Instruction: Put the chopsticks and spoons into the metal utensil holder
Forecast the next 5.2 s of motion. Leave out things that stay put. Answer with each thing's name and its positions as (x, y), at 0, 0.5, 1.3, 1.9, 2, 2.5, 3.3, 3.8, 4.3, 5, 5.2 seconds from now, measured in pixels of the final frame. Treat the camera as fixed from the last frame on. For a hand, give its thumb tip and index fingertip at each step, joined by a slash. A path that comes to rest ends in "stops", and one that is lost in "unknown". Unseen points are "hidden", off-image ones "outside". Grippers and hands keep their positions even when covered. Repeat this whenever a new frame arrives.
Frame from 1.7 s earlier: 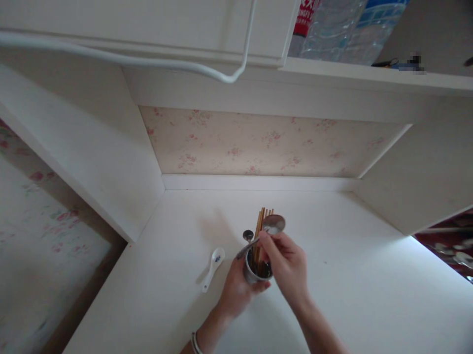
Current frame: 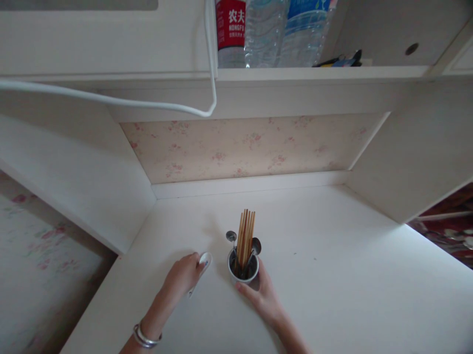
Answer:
perforated metal utensil holder: (243, 267) (244, 268) (247, 270) (245, 270) (253, 263) (309, 224) (309, 228) stops
large metal spoon: (255, 248) (255, 248) (255, 248) (255, 248) (266, 242) (330, 213) stops
white ceramic spoon: (203, 264) (209, 245) (243, 262) (245, 264) (253, 257) (316, 217) stops
long thin metal spoon: (232, 239) (232, 239) (232, 239) (232, 239) (244, 231) (311, 199) stops
bunch of wooden chopsticks: (245, 238) (245, 238) (245, 238) (245, 238) (258, 227) (326, 199) stops
left hand: (203, 262)/(199, 269) (208, 239)/(207, 244) (239, 253)/(237, 251) (223, 257)/(220, 266) (223, 259)/(221, 267) (224, 263)/(221, 270) (224, 264)/(221, 270) (224, 260)/(222, 273) (220, 260)/(220, 273) stops
right hand: (238, 283)/(245, 253) (239, 282)/(245, 253) (239, 282)/(243, 258) (238, 282)/(247, 255) (246, 274)/(255, 249) (300, 225)/(313, 217) (301, 241)/(323, 227) (251, 266)/(254, 262) (218, 259)/(215, 270) (217, 263)/(217, 275) (217, 263)/(216, 275)

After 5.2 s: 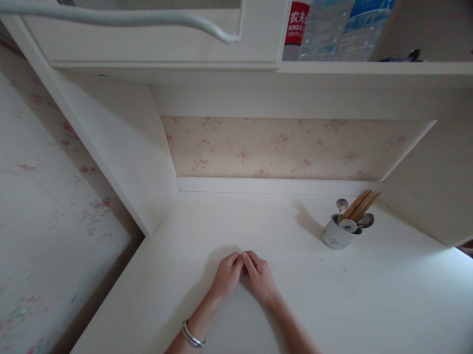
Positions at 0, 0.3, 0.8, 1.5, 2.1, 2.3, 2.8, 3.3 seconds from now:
perforated metal utensil holder: (339, 234) (339, 234) (339, 234) (339, 234) (339, 234) (323, 237) (275, 245) (245, 275)
large metal spoon: (365, 221) (365, 221) (365, 221) (365, 221) (365, 221) (339, 219) (274, 212) (219, 241)
white ceramic spoon: (347, 226) (347, 226) (347, 226) (347, 226) (347, 226) (329, 225) (277, 223) (229, 244)
long thin metal spoon: (341, 206) (341, 206) (341, 206) (341, 206) (341, 206) (320, 207) (259, 210) hidden
bunch of wooden chopsticks: (359, 206) (359, 206) (359, 206) (359, 206) (359, 206) (334, 207) (265, 207) (212, 237)
left hand: (244, 254)/(245, 268) (244, 254)/(245, 268) (245, 253)/(246, 266) (245, 252)/(247, 264) (246, 250)/(241, 265) (246, 250)/(242, 264) (234, 242)/(236, 237) (215, 232)/(226, 230)
right hand: (243, 254)/(241, 266) (243, 254)/(240, 267) (243, 252)/(240, 264) (243, 252)/(239, 260) (334, 238)/(371, 243) unknown

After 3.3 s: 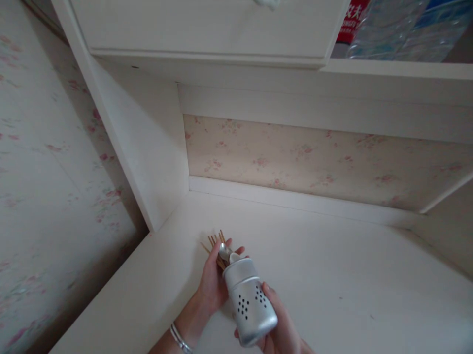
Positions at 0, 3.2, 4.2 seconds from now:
perforated metal utensil holder: (249, 300) (272, 258) (243, 202)
large metal spoon: (225, 253) (198, 201) (193, 203)
bunch of wooden chopsticks: (218, 248) (201, 209) (199, 209)
left hand: (221, 241)/(232, 241) (203, 216)/(199, 214) (234, 247)/(221, 257)
right hand: (262, 282)/(240, 295) (267, 268)/(268, 253) (238, 212)/(253, 201)

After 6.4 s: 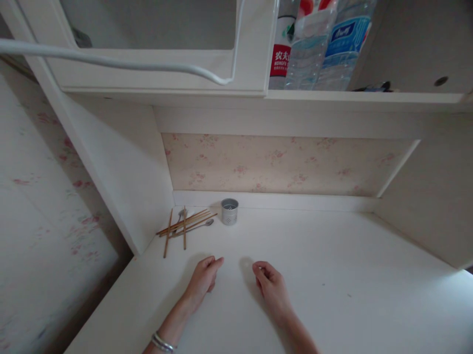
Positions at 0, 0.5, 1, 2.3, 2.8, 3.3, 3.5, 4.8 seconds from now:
wooden chopstick: (184, 229) (184, 229) (184, 229) (184, 229) (184, 229) (184, 229) (184, 229) (185, 245)
left hand: (224, 258)/(211, 270) (225, 258)/(212, 270) (224, 259)/(212, 271) (225, 258)/(212, 270) (225, 257)/(213, 270) (225, 257)/(213, 270) (226, 258)/(214, 271) (205, 220)/(202, 214)

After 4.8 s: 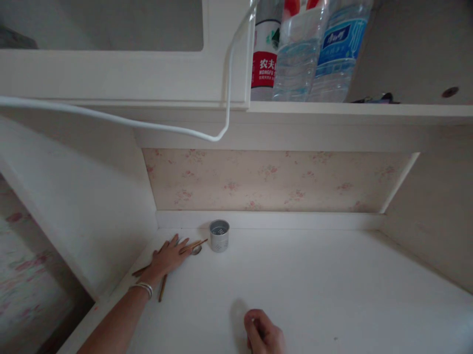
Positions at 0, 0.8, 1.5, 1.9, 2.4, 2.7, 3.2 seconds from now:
perforated metal utensil holder: (219, 236) (219, 236) (219, 236) (218, 236) (238, 271) (252, 320) (254, 317)
long thin metal spoon: (196, 250) (211, 320) (207, 326) stops
bunch of wooden chopsticks: (169, 260) (168, 334) (157, 345) stops
wooden chopstick: (163, 283) outside (175, 341) stops
left hand: (190, 248)/(188, 239) (205, 314)/(201, 284) outside outside outside outside outside

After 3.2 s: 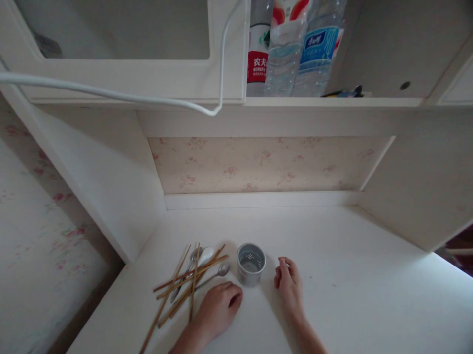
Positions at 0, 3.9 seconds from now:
right hand: (280, 260)/(276, 262) (199, 274)/(198, 273)

